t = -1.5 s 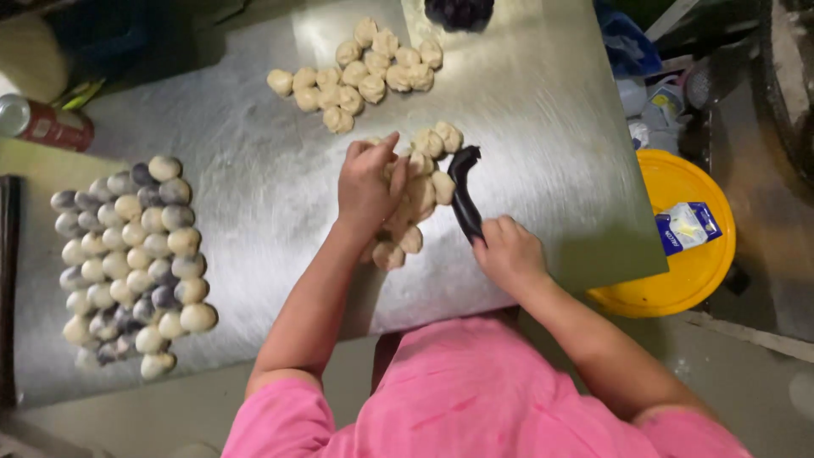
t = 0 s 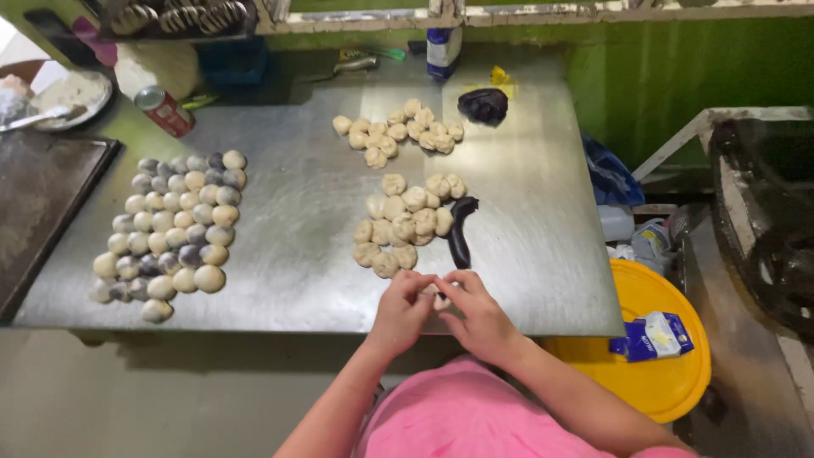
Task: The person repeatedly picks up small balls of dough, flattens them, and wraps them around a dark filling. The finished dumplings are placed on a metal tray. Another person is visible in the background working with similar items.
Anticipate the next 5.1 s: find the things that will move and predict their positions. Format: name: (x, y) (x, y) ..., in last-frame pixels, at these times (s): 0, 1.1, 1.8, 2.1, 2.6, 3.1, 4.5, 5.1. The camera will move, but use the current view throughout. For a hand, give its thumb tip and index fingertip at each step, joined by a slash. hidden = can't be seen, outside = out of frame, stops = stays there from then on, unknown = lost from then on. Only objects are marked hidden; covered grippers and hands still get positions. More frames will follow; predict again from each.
pale dough ball: (441, 300) (440, 313) (392, 185) stops
pale dough ball: (375, 158) (375, 158) (377, 156) (434, 207) (436, 275) (444, 292) (409, 170) (409, 170)
pale dough ball: (387, 145) (387, 145) (387, 145) (387, 145) (387, 145) (387, 145) (391, 148) (444, 219)
small dark filling piece: hidden hidden (500, 265) (452, 232) (436, 278) hidden hidden hidden
small dark filling piece: hidden hidden hidden hidden hidden hidden (517, 256) (441, 227)
left hand: (430, 295)/(439, 283) (437, 316)/(435, 309) (379, 162)/(377, 160) (429, 195)/(436, 191) (426, 273)/(426, 267) (437, 303)/(438, 297) (392, 159)/(392, 138) (430, 229)/(448, 207)
right hand: (443, 313)/(434, 279) (462, 272)/(475, 252) (500, 263)/(510, 250) (450, 231)/(460, 202) (465, 297)/(439, 257) (445, 295)/(443, 292) (514, 259)/(523, 248) (440, 227)/(444, 218)

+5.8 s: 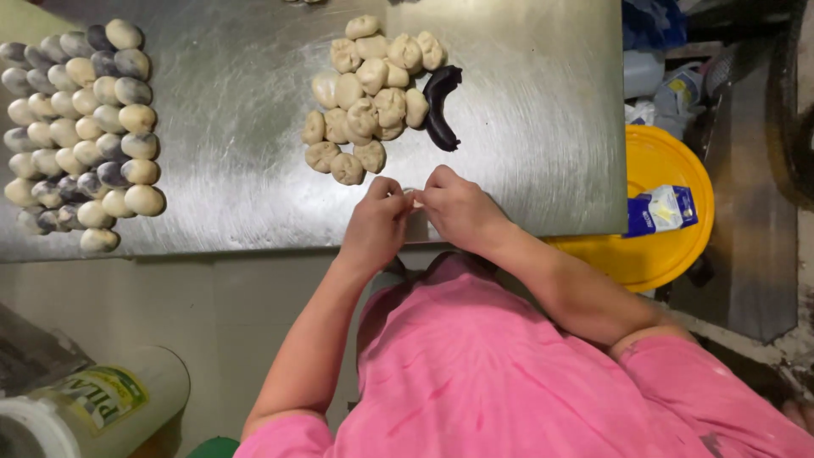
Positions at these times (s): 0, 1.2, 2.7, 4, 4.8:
pale dough ball: (412, 197) hidden (412, 10) stops
pale dough ball: hidden hidden (405, 220) (453, 197) hidden
left hand: (409, 205)/(413, 202) (409, 39)/(406, 36) (395, 224)/(398, 213) (459, 193)/(453, 189) (422, 14)/(425, 6)
right hand: (418, 200)/(421, 201) (476, 145)/(484, 147) (421, 243)/(414, 193) (449, 134)/(458, 115) (471, 71)/(505, 20)

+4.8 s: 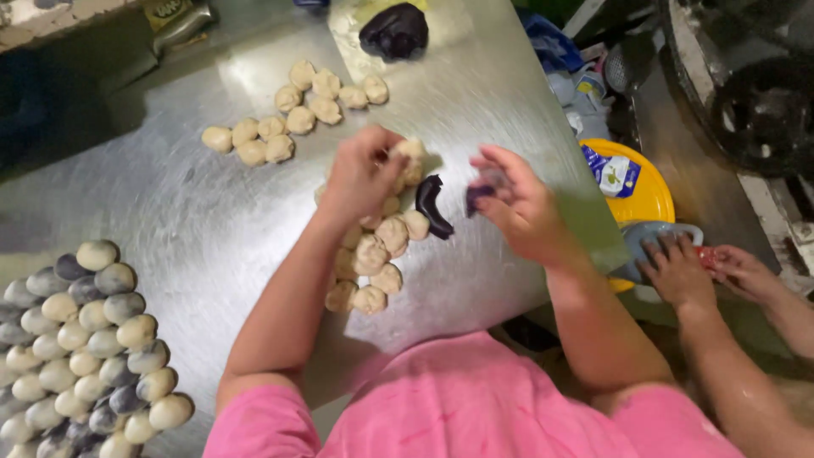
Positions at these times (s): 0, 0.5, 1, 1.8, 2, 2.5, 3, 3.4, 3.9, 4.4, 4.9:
pale dough ball: (408, 154) (416, 283) (389, 330) (387, 334) (379, 324) hidden hidden hidden hidden hidden hidden
pale dough ball: hidden hidden hidden hidden hidden hidden (376, 233) (364, 291) (352, 329) (354, 319) (344, 316)
small dark filling piece: (480, 197) (428, 292) hidden hidden hidden hidden hidden hidden hidden hidden hidden
left hand: (404, 159)/(403, 151) (411, 287)/(410, 274) (388, 339)/(386, 333) (384, 336)/(376, 333) (375, 324)/(376, 313) (263, 169)/(263, 171) (311, 290)/(314, 283) (345, 347)/(336, 330) (336, 397)/(338, 385) (327, 360)/(331, 358) (307, 358)/(312, 357)
right hand: (474, 202)/(486, 151) (461, 309)/(425, 274) (390, 331)/(389, 327) (417, 301)/(412, 284) (436, 237)/(446, 214) (434, 226)/(433, 208) (412, 254)/(402, 211) (369, 311)/(352, 299) (345, 342)/(345, 336) (339, 340)/(349, 336) (321, 316)/(341, 316)

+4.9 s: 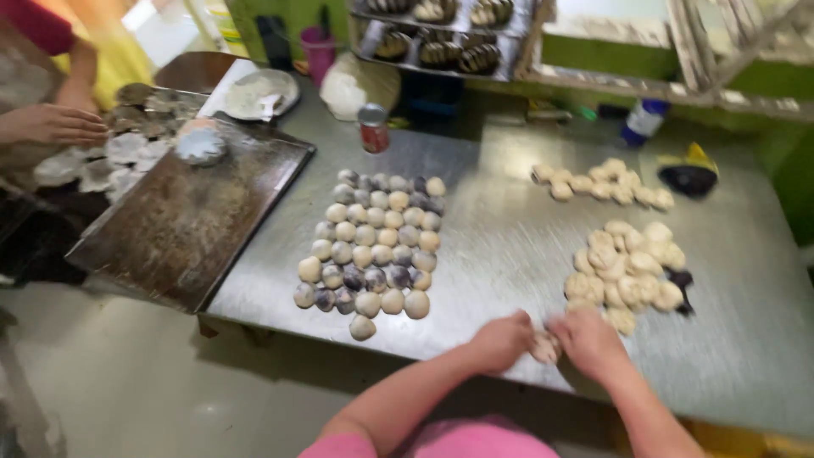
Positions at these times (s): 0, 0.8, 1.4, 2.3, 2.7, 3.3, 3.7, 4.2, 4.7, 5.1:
dark purple filling log: (682, 290) (682, 290) (688, 309) (709, 322) (718, 328) (718, 328) (718, 328) (718, 328) (718, 328) (714, 321)
pale dough ball: (544, 346) outside (740, 253) stops
pale dough ball: hidden (548, 196) (525, 282) (578, 354) (645, 368) (648, 386) (652, 377) (620, 348) outside (743, 265)
small dark filling piece: hidden hidden hidden (686, 341) (670, 374) hidden hidden hidden hidden hidden
left hand: (527, 348)/(527, 351) (563, 206)/(572, 187) (551, 280)/(543, 276) (586, 360)/(599, 357) (679, 384)/(669, 365) (677, 401)/(665, 400) (652, 392)/(652, 391) (625, 364)/(623, 352) (615, 358)/(616, 352) (650, 292)/(648, 285)
right hand: (554, 324)/(561, 338) outside (691, 312)/(700, 312) (687, 351)/(686, 330) (666, 377)/(658, 372) (674, 391)/(666, 391) (671, 389)/(668, 378) (636, 338)/(639, 341) outside (731, 332)/(731, 315)

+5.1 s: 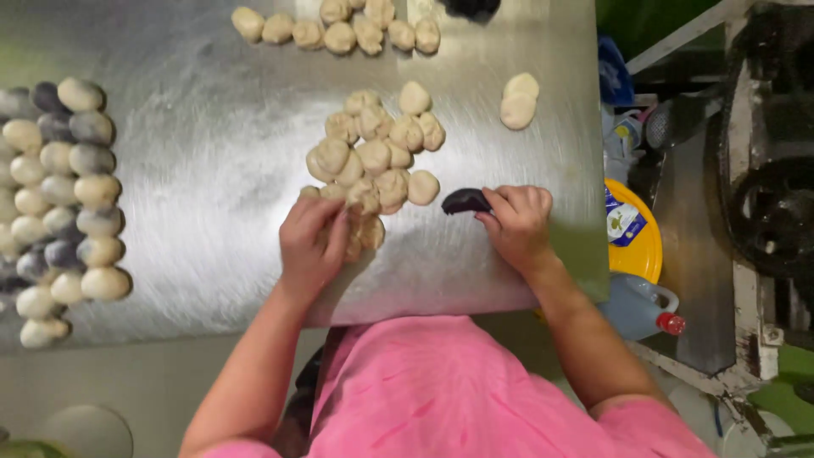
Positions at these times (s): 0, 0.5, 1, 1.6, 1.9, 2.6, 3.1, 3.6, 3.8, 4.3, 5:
pale dough ball: (402, 34) (425, 174) (443, 281) (395, 312) (429, 298) (436, 274) (476, 137) (472, 127) stops
pale dough ball: (427, 36) (427, 36) (427, 36) (427, 36) (427, 36) (427, 36) (427, 36) (446, 65) (456, 80) (431, 297) (357, 328)
small dark filling piece: hidden (558, 224) (468, 282) (398, 297) hidden hidden hidden hidden hidden hidden hidden
small dark filling piece: hidden hidden hidden hidden hidden hidden hidden (567, 234) (539, 236) (435, 307) (357, 335)
left hand: (346, 211)/(344, 202) (401, 35)/(405, 43) (439, 267)/(445, 266) (388, 294)/(397, 283) (432, 303)/(429, 297) (435, 278)/(426, 274) (472, 222)/(481, 199) (428, 29)/(418, 37) (464, 86)/(445, 95) (423, 318)/(435, 298) (339, 341)/(343, 318)
right hand: (474, 216)/(484, 190) (547, 228)/(562, 227) (472, 283)/(466, 240) (408, 320)/(400, 284) (441, 286)/(443, 282) (446, 278)/(449, 279) (465, 199)/(466, 192) (563, 234)/(588, 217) (535, 241)/(544, 218) (441, 315)/(427, 276) (371, 321)/(376, 312)

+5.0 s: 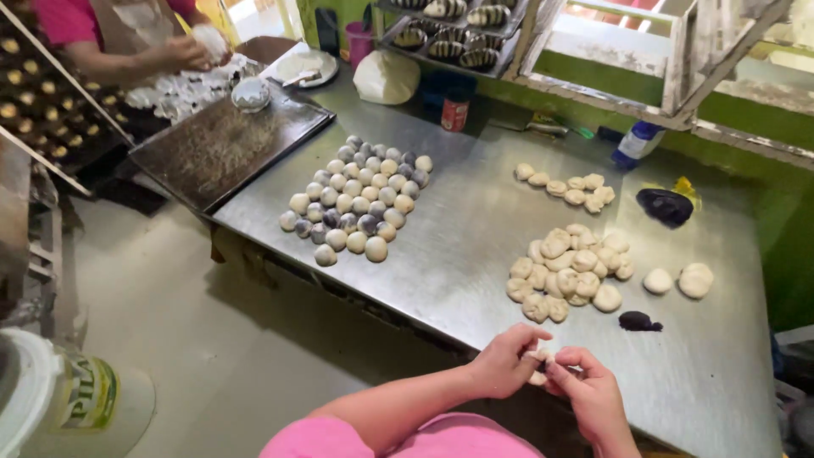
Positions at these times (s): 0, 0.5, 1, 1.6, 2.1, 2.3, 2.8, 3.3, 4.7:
dark purple filling log: (639, 322) (639, 322) (639, 322) (639, 322) (639, 322) (639, 322) (637, 316) (673, 360) (642, 350)
pale dough ball: (538, 365) (524, 363) (585, 376) (589, 375) (574, 373) (574, 373) (627, 339) (633, 278) (633, 278)
pale dough ball: (524, 172) (524, 172) (524, 172) (524, 172) (524, 172) (524, 172) (524, 172) hidden (493, 323)
left hand: (537, 355)/(548, 339) (522, 350)/(519, 345) (587, 385)/(581, 388) (589, 374)/(594, 369) (547, 336)/(551, 330) (557, 332)/(557, 326) (636, 343)/(646, 329) (539, 176)/(523, 168) (483, 303)/(495, 301)
right hand: (551, 367)/(556, 362) (519, 384)/(535, 342) (589, 380)/(593, 384) (595, 376)/(596, 371) (581, 329)/(591, 315) (613, 366)/(618, 361) (637, 325)/(642, 315) (680, 384)/(686, 390) (491, 312)/(487, 308)

